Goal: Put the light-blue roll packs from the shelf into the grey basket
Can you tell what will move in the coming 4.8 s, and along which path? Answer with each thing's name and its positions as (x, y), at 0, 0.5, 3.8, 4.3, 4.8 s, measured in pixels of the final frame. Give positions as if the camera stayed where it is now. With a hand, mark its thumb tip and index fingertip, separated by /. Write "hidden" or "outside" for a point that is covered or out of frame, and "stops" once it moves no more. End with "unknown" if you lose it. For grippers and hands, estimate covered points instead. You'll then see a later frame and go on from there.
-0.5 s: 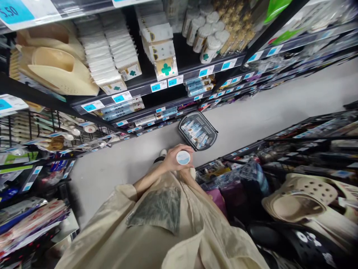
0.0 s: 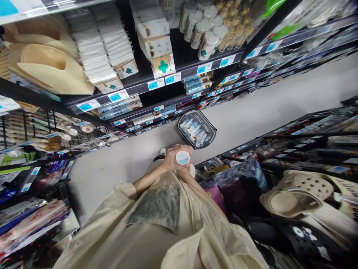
long light-blue roll pack: (182, 158) (190, 149) (173, 149) (162, 153) (179, 146)
left hand: (192, 164)/(190, 155) (190, 167)/(190, 140) (152, 141)/(150, 141) (143, 149)/(140, 145) (155, 148)/(151, 146)

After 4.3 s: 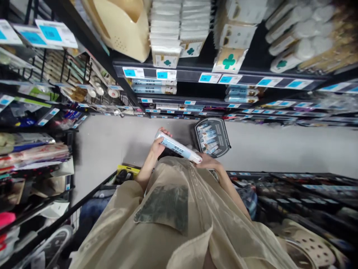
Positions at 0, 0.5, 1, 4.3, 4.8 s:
long light-blue roll pack: (179, 148) (197, 148) (209, 157) hidden hidden
left hand: (165, 137)/(162, 131) (174, 141)/(171, 137) (181, 154)/(181, 156) (153, 151)/(155, 149) (134, 149)/(136, 149)
right hand: (195, 166)/(194, 161) (216, 154)/(213, 147) (226, 160)/(222, 149) unknown

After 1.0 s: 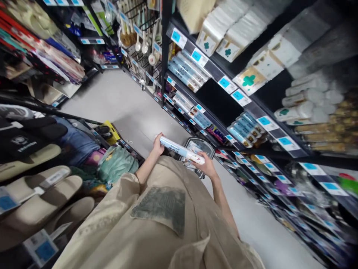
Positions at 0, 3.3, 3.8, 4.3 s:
left hand: (163, 132)/(161, 135) (145, 118)/(147, 119) (132, 105)/(134, 107) (118, 96)/(117, 98)

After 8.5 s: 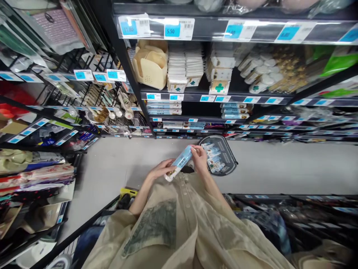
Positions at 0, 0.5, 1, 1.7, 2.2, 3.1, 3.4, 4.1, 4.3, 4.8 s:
short light-blue roll pack: (179, 163) (169, 158) (177, 159) (176, 160) (172, 157) (170, 154) (169, 158) (170, 160) (170, 159) (181, 156)
left hand: (177, 169)/(179, 163) (177, 165)/(173, 156) (159, 157)/(162, 156) (156, 154)/(162, 159) (154, 156)/(158, 154) (153, 156)/(153, 150) (149, 154)/(152, 156) (150, 155)/(150, 163) (150, 155)/(150, 163) (170, 156)/(168, 153)
right hand: (192, 149)/(192, 147) (185, 158)/(181, 157) (195, 152)/(190, 157) (194, 153)/(188, 156) (188, 155)/(187, 149) (187, 159)/(188, 154) (185, 157)/(185, 152) (186, 153)/(188, 161) (186, 152)/(187, 160) (200, 150)/(199, 156)

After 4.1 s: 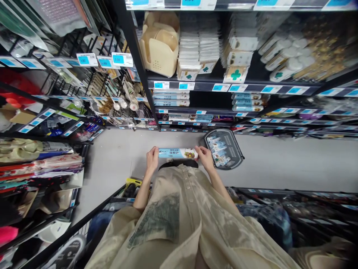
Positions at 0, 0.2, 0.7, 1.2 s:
short light-blue roll pack: (177, 153) (178, 152) (189, 149) (228, 155)
left hand: (157, 147)/(157, 155) (157, 147)/(157, 155) (177, 149)/(175, 145) (219, 155)/(214, 146)
right hand: (195, 146)/(197, 154) (195, 145)/(196, 153) (210, 143)/(207, 149) (249, 154)/(241, 161)

